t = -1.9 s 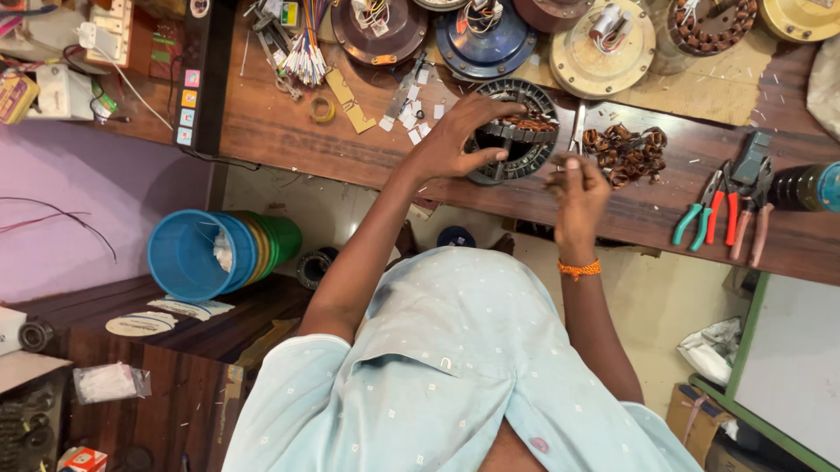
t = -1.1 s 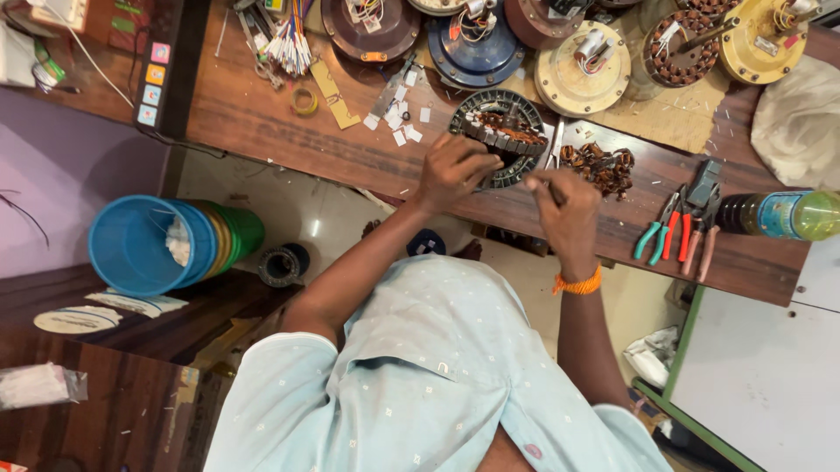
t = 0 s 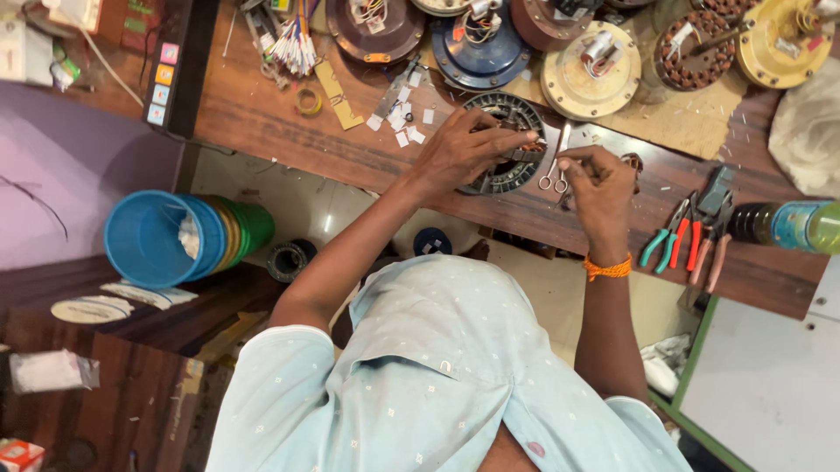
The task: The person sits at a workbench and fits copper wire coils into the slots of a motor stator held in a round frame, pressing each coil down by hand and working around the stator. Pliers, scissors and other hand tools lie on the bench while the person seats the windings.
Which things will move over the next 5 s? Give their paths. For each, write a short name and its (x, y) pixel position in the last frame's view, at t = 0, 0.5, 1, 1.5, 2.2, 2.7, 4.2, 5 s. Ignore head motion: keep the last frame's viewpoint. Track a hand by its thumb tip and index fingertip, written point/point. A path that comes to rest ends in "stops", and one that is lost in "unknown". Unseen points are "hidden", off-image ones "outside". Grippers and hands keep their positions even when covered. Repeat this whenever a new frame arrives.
left hand: (505, 161)/(532, 133) (496, 166)/(519, 144) (500, 163)/(522, 139) (492, 183)/(506, 172) (510, 157)/(507, 161) (510, 156)/(535, 130) (513, 160)/(504, 164) (512, 161)/(542, 140)
right hand: (560, 160)/(561, 158) (545, 176)/(548, 172) (528, 185)/(522, 178) (510, 200)/(514, 194) (528, 125)/(527, 122) (541, 150)/(547, 146) (531, 134)/(536, 125) (548, 156)/(553, 150)

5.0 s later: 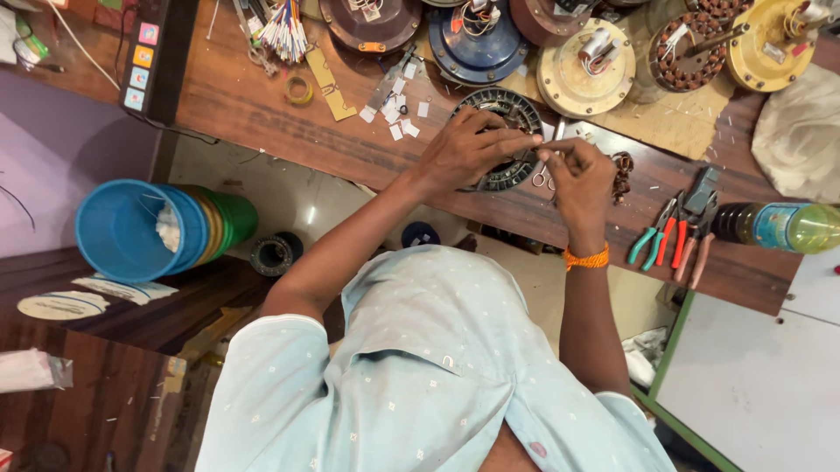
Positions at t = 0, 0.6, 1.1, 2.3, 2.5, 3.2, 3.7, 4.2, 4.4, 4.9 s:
motor stator with copper coils: (504, 142) (502, 150) (504, 139) (502, 133) (505, 137) (503, 136) (504, 129) (504, 123) (507, 129) (509, 134)
left hand: (506, 157)/(537, 138) (491, 165)/(515, 136) (498, 172)/(522, 159) (509, 154)/(524, 124) (509, 156)/(530, 123) (492, 169)/(509, 158) (513, 152)/(506, 147) (513, 154)/(514, 133) (518, 149)/(542, 117) (506, 161)/(527, 153)
right hand: (542, 153)/(547, 147) (514, 177)/(512, 172) (498, 187)/(499, 182) (550, 129)/(551, 128) (546, 157)/(548, 151) (520, 185)/(522, 179) (526, 148)/(531, 141) (540, 108)/(543, 104) (546, 124)/(550, 121) (519, 160)/(524, 162)

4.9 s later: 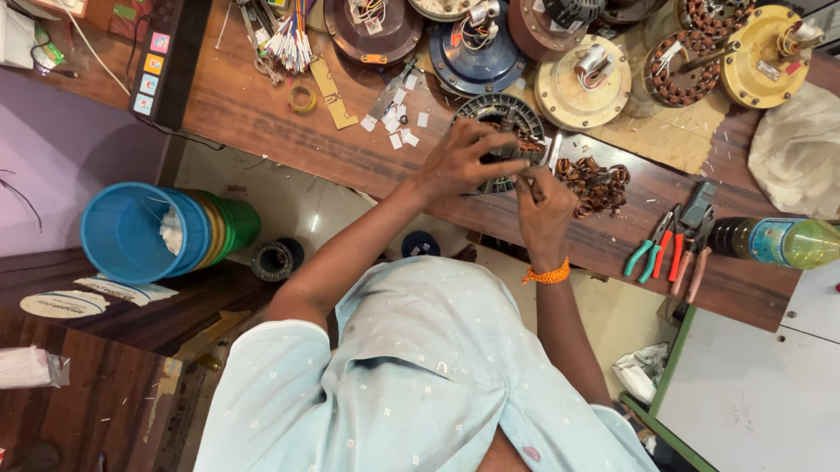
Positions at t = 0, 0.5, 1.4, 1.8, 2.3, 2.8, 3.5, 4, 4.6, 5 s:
motor stator with copper coils: (507, 146) (504, 141) (509, 146) (506, 142) (500, 140) (504, 132) (511, 148) (508, 146) (490, 143) (499, 140)
left hand: (503, 172)/(524, 164) (505, 165)/(497, 164) (507, 161)/(530, 128) (499, 175)/(514, 166) (505, 161)/(497, 162) (511, 153)/(501, 160) (511, 165)/(527, 136) (496, 173)/(514, 161) (494, 163)/(487, 168) (497, 160)/(489, 161)
right hand: (517, 171)/(522, 173) (525, 172)/(527, 165) (527, 162)/(535, 158) (509, 190)/(513, 188) (516, 139)/(521, 135) (526, 117)/(532, 113) (526, 167)/(534, 166) (517, 189)/(520, 186) (511, 140)/(517, 135) (525, 114)/(530, 110)

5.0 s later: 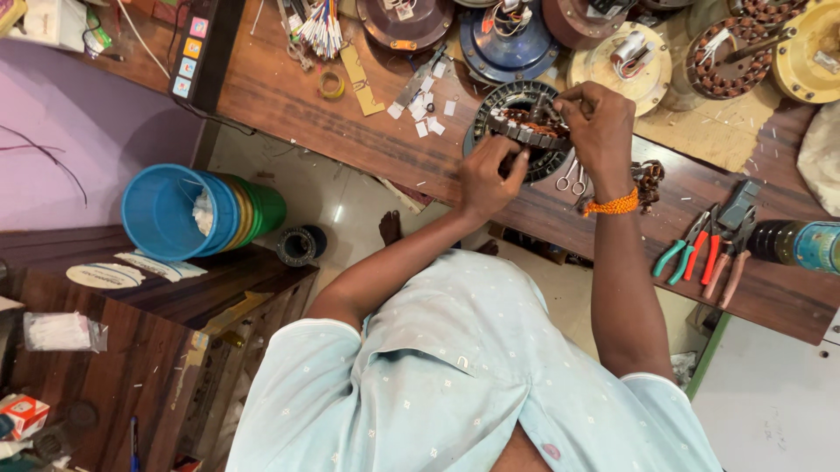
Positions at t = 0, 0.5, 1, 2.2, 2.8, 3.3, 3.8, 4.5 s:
left hand: (525, 152)/(517, 153) (532, 155)/(556, 120) (518, 163)/(541, 155) (535, 150)/(526, 152) (537, 153)/(557, 105) (531, 156)/(555, 126) (520, 136)/(573, 95) (507, 139)/(566, 102)
right hand: (557, 105)/(562, 101) (569, 170)/(571, 168) (537, 175)/(537, 171) (566, 107)/(565, 104) (574, 161)/(576, 154) (543, 172)/(538, 167) (551, 166)/(548, 159) (539, 177)/(534, 172)

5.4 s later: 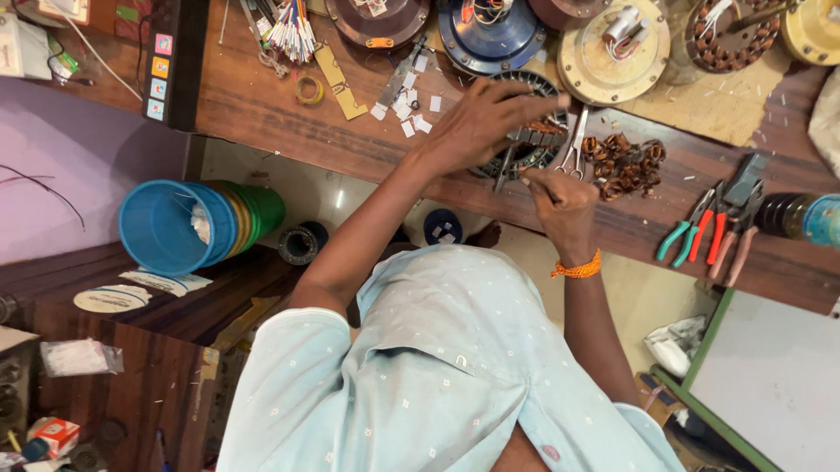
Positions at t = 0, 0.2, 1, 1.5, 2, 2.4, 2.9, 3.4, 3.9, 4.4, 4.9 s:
motor stator with copper coils: (525, 132) (525, 132) (520, 111) (526, 113) (528, 125) (528, 127) (517, 112) (519, 111) (523, 107) (525, 112) (528, 123)
left hand: (508, 136)/(560, 102) (516, 174)/(539, 164) (526, 134)/(524, 139) (525, 137)/(518, 138) (532, 144)/(551, 89) (520, 151)/(539, 144) (524, 139)/(517, 139) (529, 136)/(517, 129) (536, 124)/(526, 133) (540, 138)/(540, 115) (528, 143)/(556, 103)
right hand: (533, 177)/(527, 170) (533, 181)/(532, 174) (543, 96)/(546, 90) (560, 80)/(566, 78) (571, 152)/(573, 149) (532, 169)/(535, 164) (546, 112)/(550, 108) (545, 111)/(553, 106) (545, 97)/(552, 96) (559, 84)/(564, 82) (543, 140)/(550, 137)

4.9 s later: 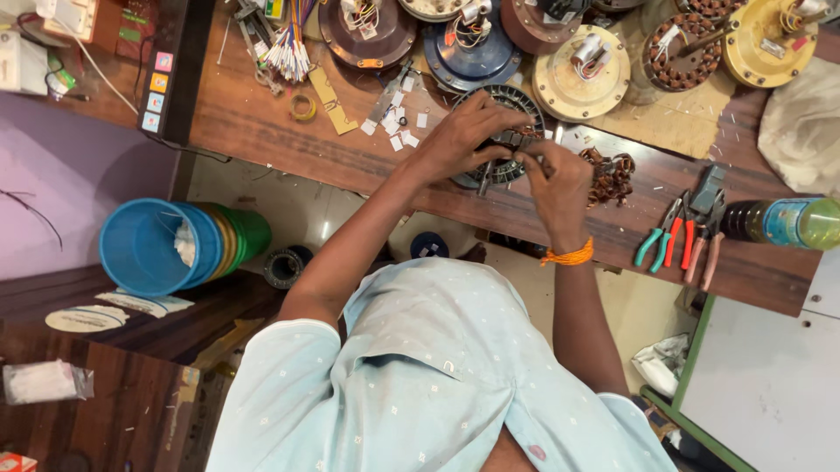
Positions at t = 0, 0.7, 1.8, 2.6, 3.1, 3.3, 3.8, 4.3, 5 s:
motor stator with copper coils: (507, 138) (504, 124) (510, 136) (510, 118) (512, 119) (512, 130) (510, 136) (503, 127) (510, 123)
left hand: (507, 157)/(531, 118) (515, 146)/(511, 145) (521, 167)/(530, 152) (522, 142)/(521, 139) (518, 137)/(508, 136) (519, 147)/(524, 113) (507, 152)/(523, 130) (512, 156)/(508, 150) (518, 149)/(510, 135)
right hand: (521, 154)/(527, 151) (533, 132)/(539, 126) (522, 161)/(527, 164) (530, 102)/(531, 101) (545, 99)/(548, 96) (559, 123)/(560, 119) (519, 161)/(522, 156) (536, 150)/(543, 141) (553, 117)/(559, 115)

